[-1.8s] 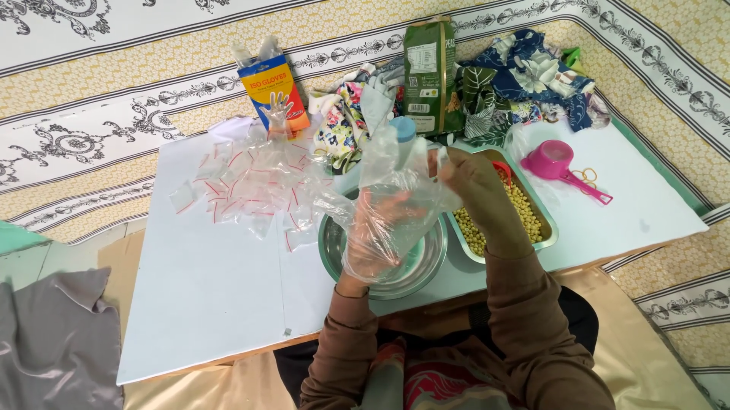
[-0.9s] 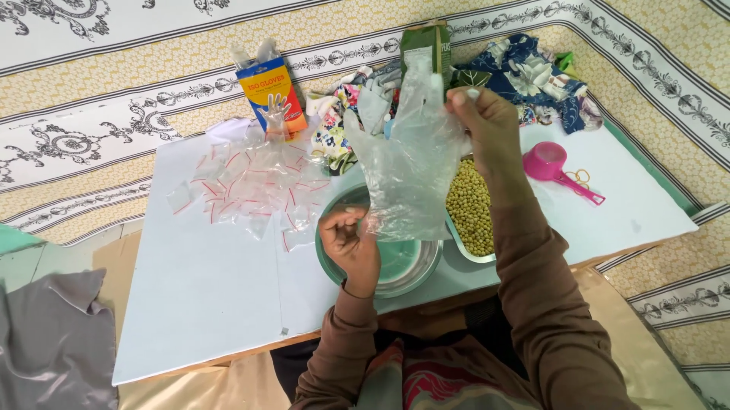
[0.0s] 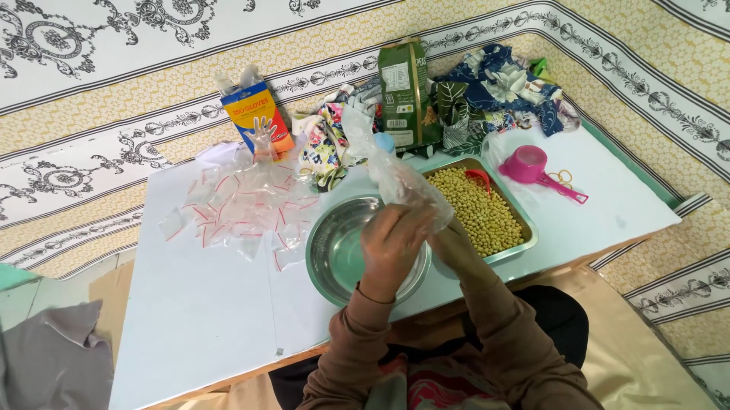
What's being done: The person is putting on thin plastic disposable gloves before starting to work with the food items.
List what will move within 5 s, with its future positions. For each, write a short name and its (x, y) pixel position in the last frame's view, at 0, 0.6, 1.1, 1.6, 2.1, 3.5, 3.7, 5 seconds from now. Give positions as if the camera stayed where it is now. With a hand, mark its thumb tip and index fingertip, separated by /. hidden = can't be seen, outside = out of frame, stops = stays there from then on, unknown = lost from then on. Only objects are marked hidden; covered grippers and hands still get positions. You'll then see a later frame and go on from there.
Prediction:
clear plastic disposable glove: (397, 180) (457, 182) (471, 201) (485, 224) (479, 229) (502, 239) (494, 235) (484, 243)
left hand: (429, 210)/(429, 214) (490, 266)/(492, 267) (480, 267)/(486, 264) (403, 213)/(400, 204) (381, 210)/(381, 205) (412, 242)/(409, 232) (391, 226)/(397, 224) (400, 242)/(388, 231)
right hand: (412, 204)/(393, 188) (481, 175)/(452, 129) (493, 183)/(493, 132) (512, 190)/(493, 145) (498, 205)/(483, 150) (545, 208)/(505, 164) (555, 198)/(496, 161) (528, 243)/(464, 197)

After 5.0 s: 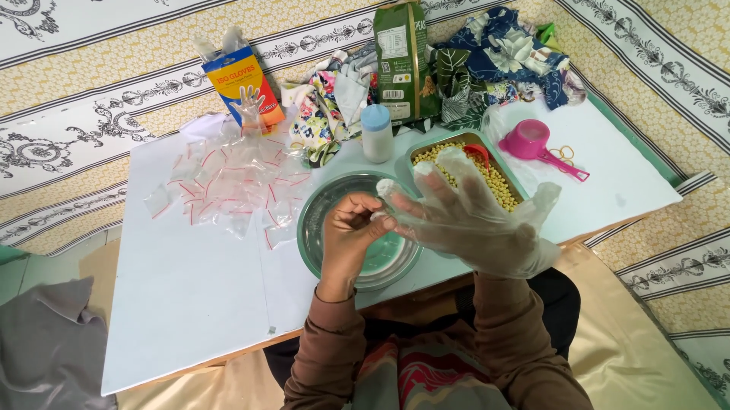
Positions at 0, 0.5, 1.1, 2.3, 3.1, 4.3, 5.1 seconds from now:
clear plastic disposable glove: (479, 222) (466, 223) (470, 217) (494, 200) (505, 197) (643, 218) (642, 242)
left hand: (392, 220)/(380, 208) (368, 198)/(357, 189) (358, 201)/(344, 187) (484, 271)/(484, 272) (489, 285)/(493, 275) (624, 260)/(636, 269) (539, 174)/(534, 176)
right hand: (525, 224)/(460, 174) (521, 218)/(460, 164) (520, 214)/(462, 158) (534, 216)/(518, 123) (443, 197)/(498, 129) outside/(714, 162) outside/(716, 177)

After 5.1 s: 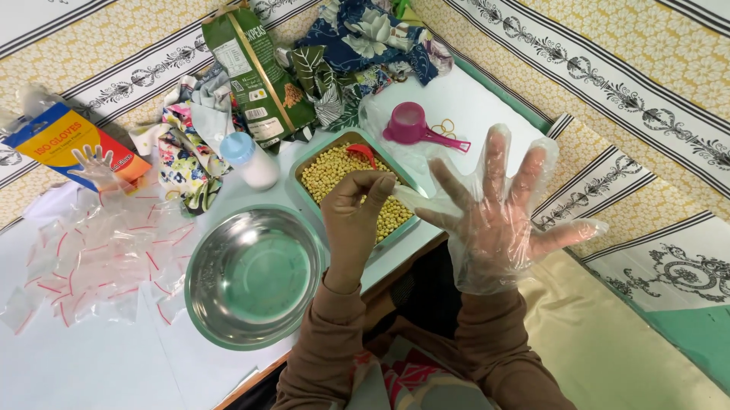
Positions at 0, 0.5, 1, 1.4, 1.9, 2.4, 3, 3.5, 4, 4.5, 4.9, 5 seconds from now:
clear plastic disposable glove: (496, 225) (486, 225) (473, 224) (451, 226) (445, 227) (433, 234) (433, 205) (450, 195) (460, 214) (491, 208) (527, 164) (510, 154)
left hand: (390, 178)/(391, 178) (382, 182)/(386, 178) (371, 187)/(387, 160) (365, 164)/(367, 166) (359, 165)/(365, 167) (377, 166)/(377, 160) (462, 289)/(439, 264) (445, 250)/(450, 255) (477, 292)/(479, 294) (480, 281)/(493, 278) (461, 260)/(462, 259) (447, 252)/(450, 252)
right hand: (598, 227)/(537, 147) (589, 232)/(522, 151) (570, 217)/(500, 142) (534, 208)/(457, 150) (526, 205)/(447, 152) (502, 202)/(415, 163) (502, 181)/(443, 127) (514, 188)/(476, 118) (524, 225)/(490, 134) (496, 177)/(511, 134) (501, 121)/(496, 115) (476, 117)/(475, 117)

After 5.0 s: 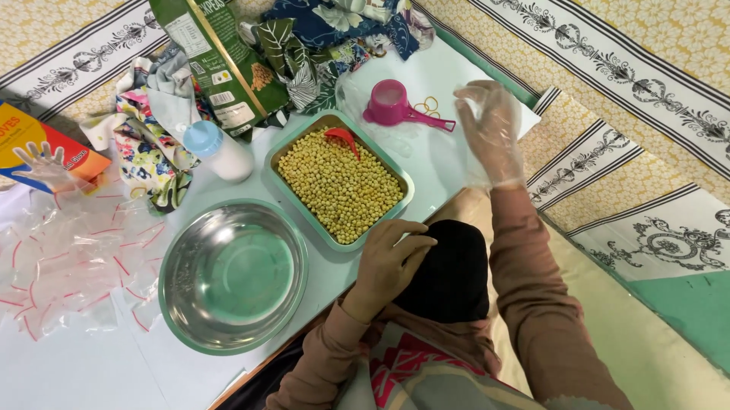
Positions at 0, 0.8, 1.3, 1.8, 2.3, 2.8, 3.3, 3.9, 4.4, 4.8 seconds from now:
clear plastic disposable glove: (493, 134) (463, 107) (375, 234) (279, 290) (227, 366) (191, 312) (232, 243) (237, 278) (262, 269) (296, 244)
yellow rubber band: (430, 102) (430, 96) (285, 238) (162, 321) (112, 375) outside (221, 404) (221, 390) (256, 359) (268, 353)
left hand: (430, 243)/(433, 243) (393, 246)/(397, 239) (316, 224)/(306, 211) (229, 271)/(220, 271) (209, 276)/(194, 268) (201, 332)/(225, 362) (285, 346)/(279, 360) (259, 326)/(266, 329) (312, 337)/(311, 326) (275, 307)/(275, 266)
right hand: (456, 96)/(454, 96) (435, 92)/(448, 90) (311, 211)/(318, 207) (211, 286)/(211, 277) (239, 354)/(186, 350) (221, 373)/(164, 212) (151, 244)/(128, 186) (167, 275)/(162, 199) (213, 244)/(188, 195) (333, 165)/(242, 154)

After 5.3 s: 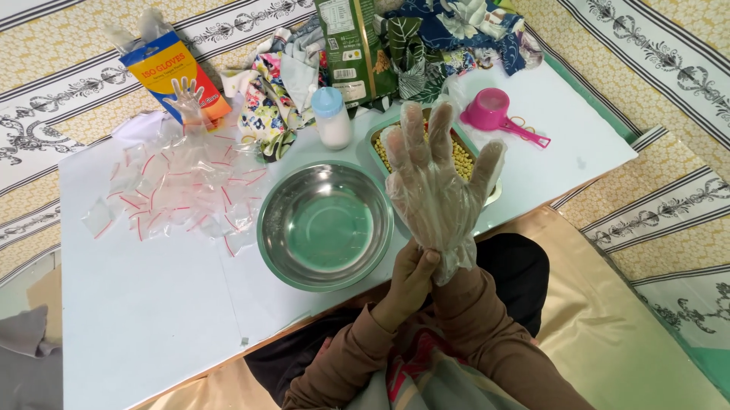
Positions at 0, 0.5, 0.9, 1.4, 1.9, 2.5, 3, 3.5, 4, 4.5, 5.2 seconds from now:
clear plastic disposable glove: (436, 194) (462, 217) (531, 163) (533, 125) (549, 118) (485, 167) (396, 206) (374, 187) (351, 204) (344, 237) (325, 261)
clear plastic disposable glove: (459, 93) (459, 93) (459, 93) (484, 118) (474, 84) (407, 191) (305, 149) (285, 146) (257, 123) (247, 149) (238, 178)
yellow rubber band: (455, 245) (501, 249) (543, 184) (547, 149) (567, 151) hidden hidden hidden hidden hidden hidden
left hand: (432, 253)/(440, 246) (438, 257)/(448, 245) (442, 251)/(450, 234) (437, 241)/(446, 228) (384, 219)/(390, 199) (363, 175)/(360, 174) (263, 174)/(270, 179) (312, 212)/(305, 195) (283, 190)/(272, 166) (290, 192)/(282, 179) (280, 253)/(195, 171)
right hand: (501, 141)/(447, 105) (435, 205)/(402, 191) (496, 149)/(502, 128) (506, 95)/(498, 105) (530, 77)/(521, 85) (446, 135)/(424, 131) (361, 207)/(337, 159) (305, 165)/(302, 155) (275, 225)/(280, 171) (277, 208)/(285, 191) (275, 255)/(268, 245)

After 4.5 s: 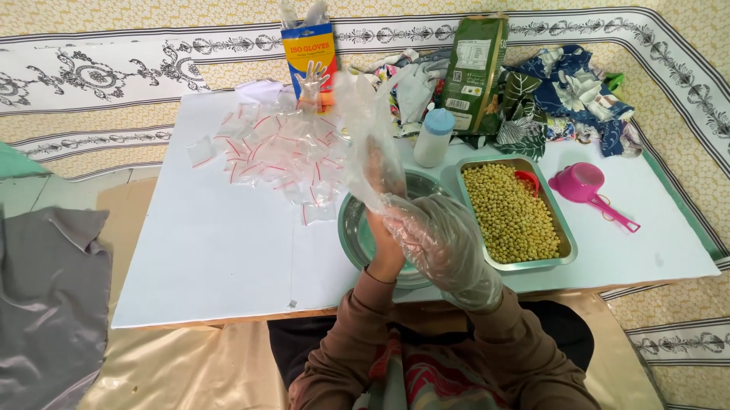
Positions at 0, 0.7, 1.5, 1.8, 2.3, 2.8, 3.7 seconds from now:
clear plastic disposable glove: (445, 245) (436, 258) (439, 280) (443, 281) (445, 290) (453, 288) (440, 270)
clear plastic disposable glove: (367, 142) (364, 162) (363, 190) (364, 200) (367, 210) (355, 194) (382, 186)
left hand: (392, 191)/(389, 178) (392, 237)/(337, 144) (303, 178)/(322, 122) (311, 191)/(324, 132) (289, 208)/(335, 123) (408, 167)/(314, 103) (449, 151)/(408, 104)
right hand: (395, 199)/(406, 187) (392, 237)/(390, 226) (402, 269)/(386, 260) (404, 276)/(388, 268) (406, 284)/(394, 282) (395, 287)/(422, 261) (398, 235)/(386, 239)

